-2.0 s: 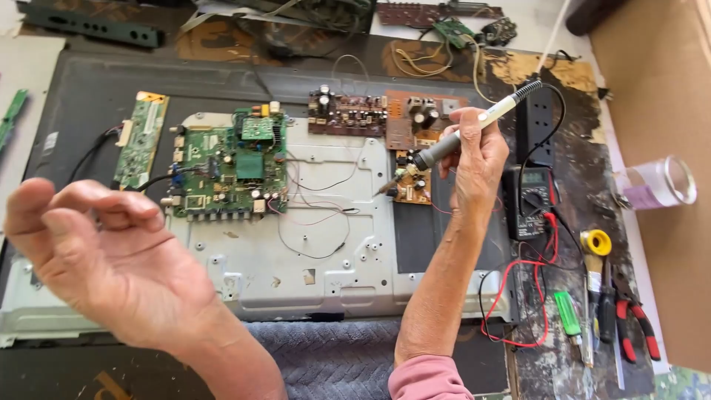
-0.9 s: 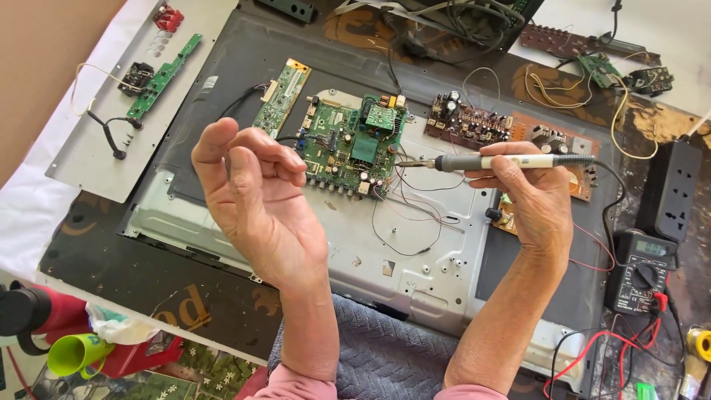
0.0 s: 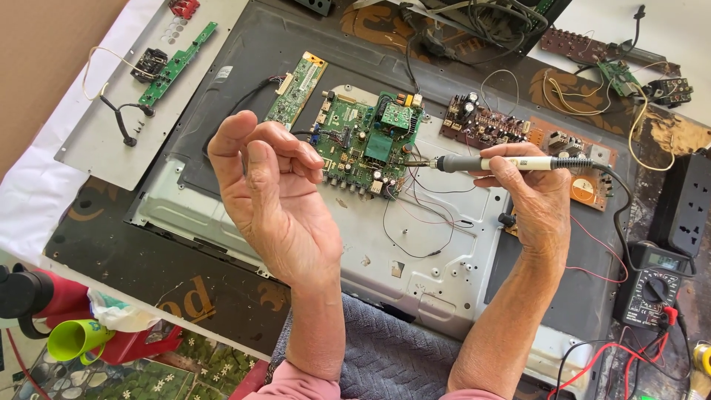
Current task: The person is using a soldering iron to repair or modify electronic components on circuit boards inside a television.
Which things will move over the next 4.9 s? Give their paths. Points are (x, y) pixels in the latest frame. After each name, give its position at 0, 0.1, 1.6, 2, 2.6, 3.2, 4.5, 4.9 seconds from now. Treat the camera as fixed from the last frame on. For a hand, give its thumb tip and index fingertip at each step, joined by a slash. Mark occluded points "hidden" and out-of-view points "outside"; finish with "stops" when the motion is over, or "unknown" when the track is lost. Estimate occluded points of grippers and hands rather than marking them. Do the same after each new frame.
grey and white soldering iron: (490, 163) (490, 163) (496, 157) (494, 153) (474, 149) (476, 157) (493, 167) (489, 166)
left hand: (257, 151)/(253, 124) (259, 148)/(255, 124) (252, 144)/(248, 119) (253, 144)/(249, 120) (254, 144)/(249, 121) (238, 152)/(232, 128) (245, 150)/(241, 128) (247, 151)/(245, 127)
right hand: (493, 157)/(482, 156) (493, 157)/(483, 157) (503, 147)/(492, 152) (502, 145)/(492, 146) (476, 146)/(470, 142) (481, 150)/(471, 151) (504, 151)/(493, 162) (498, 150)/(486, 161)

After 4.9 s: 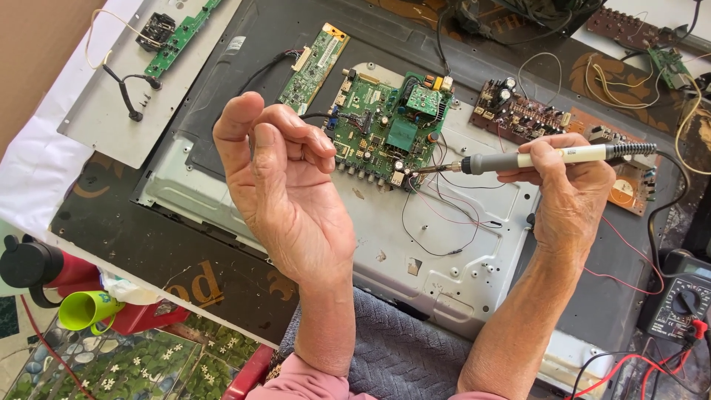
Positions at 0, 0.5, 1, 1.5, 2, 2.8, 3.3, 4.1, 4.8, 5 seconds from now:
grey and white soldering iron: (527, 160) (526, 159) (524, 159) (547, 136) (516, 122) (516, 126) (516, 126) (515, 129) (520, 132) (521, 132)
left hand: (263, 136)/(261, 107) (263, 136)/(258, 107) (263, 136)/(259, 109) (261, 130)/(262, 106) (263, 120)/(264, 101) (267, 123)/(265, 101) (263, 123)/(264, 104) (267, 128)/(268, 107) stops
right hand: (539, 143)/(523, 154) (540, 142)/(524, 153) (536, 143)/(521, 153) (565, 130)/(551, 129) (533, 124)/(520, 112) (538, 125)/(523, 117) (539, 126)/(525, 118) (536, 127)/(522, 120) (544, 130)/(528, 127) (543, 131)/(528, 126)

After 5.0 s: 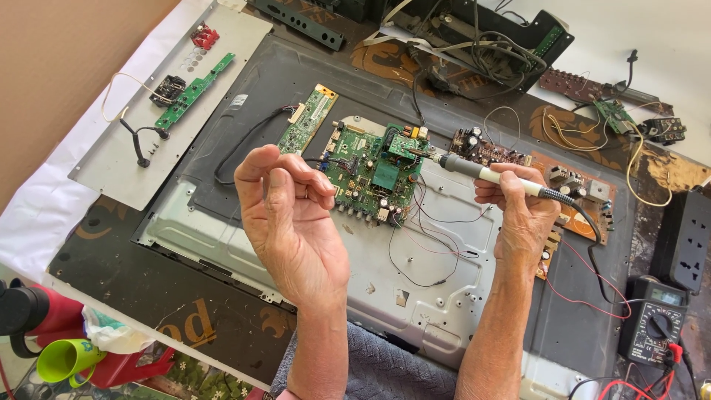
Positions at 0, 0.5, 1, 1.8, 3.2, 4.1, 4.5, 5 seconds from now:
grey and white soldering iron: (488, 174) (497, 171) (495, 173) (495, 168) (505, 170) (514, 168) (503, 163) (503, 164)
left hand: (277, 175)/(276, 159) (281, 175)/(280, 158) (282, 177)/(280, 157) (280, 174)/(279, 156) (290, 168)/(284, 152) (273, 178)/(284, 166) (290, 168)/(272, 147) (290, 166)/(284, 146)
right hand: (505, 173)/(494, 169) (516, 172)/(503, 169) (514, 172)/(501, 167) (513, 168)/(503, 163) (526, 166)/(511, 167) (523, 166)/(516, 164) (515, 164)/(513, 159) (515, 161)/(511, 159)

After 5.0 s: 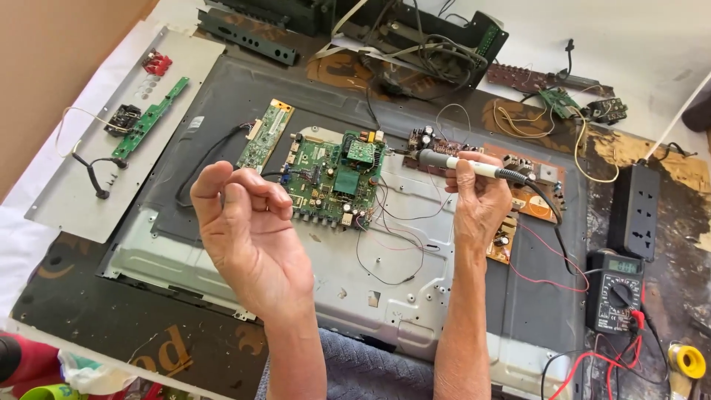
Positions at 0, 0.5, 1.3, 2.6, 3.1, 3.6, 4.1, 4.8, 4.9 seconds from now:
grey and white soldering iron: (453, 163) (451, 163) (450, 170) (496, 174) (494, 174) (490, 174) stops
left hand: (232, 191)/(226, 171) (219, 191)/(215, 174) (228, 192)/(224, 175) (236, 194)/(231, 176) (241, 194)/(235, 176) stops
right hand: (463, 159)/(461, 157) (463, 159)/(459, 159) (461, 163)/(459, 166) (520, 171)/(514, 174) (517, 170)/(510, 174) (511, 167)/(506, 170) (510, 166)/(502, 170) (503, 164)/(497, 168) (495, 161)/(494, 161)

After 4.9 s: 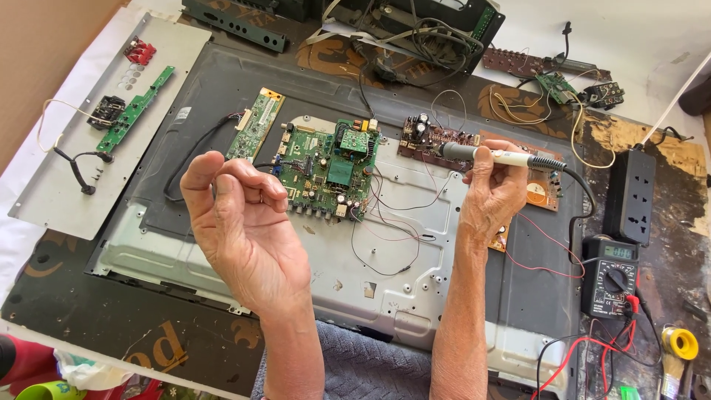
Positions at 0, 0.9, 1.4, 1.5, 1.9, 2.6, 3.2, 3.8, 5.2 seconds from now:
grey and white soldering iron: (482, 154) (485, 155) (485, 157) (485, 157) (491, 157) (501, 156) (493, 155) (497, 155) (490, 158)
right hand: (487, 147)/(485, 147) (486, 149)/(483, 150) (488, 148)/(483, 151) (487, 148)/(483, 151) (497, 148)/(492, 150) (511, 151)/(502, 151) (496, 148)/(489, 147) (507, 151)/(498, 149) (501, 152)/(490, 154)

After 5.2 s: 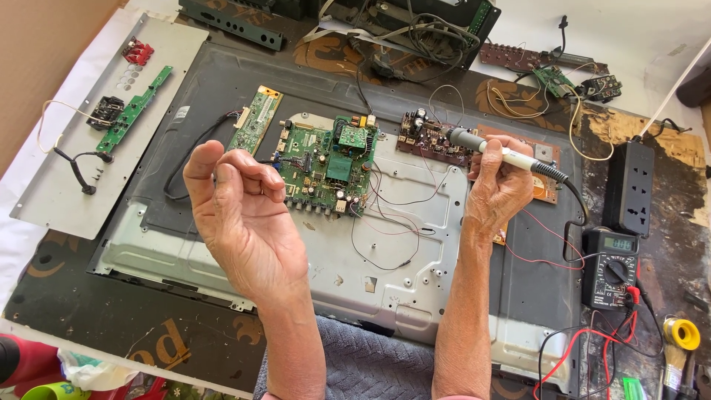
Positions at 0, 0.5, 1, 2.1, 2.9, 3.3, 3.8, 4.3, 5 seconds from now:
grey and white soldering iron: (488, 148) (488, 149) (514, 155) (508, 157) (502, 157) (494, 157) (491, 159) (495, 159) (487, 159)
right hand: (498, 141)/(488, 143) (498, 143)/(489, 143) (525, 146)/(515, 157) (518, 147)/(510, 158) (509, 147)/(502, 156) (498, 147)/(494, 153) (495, 148)/(492, 160) (506, 150)/(500, 160) (492, 146)/(486, 157)

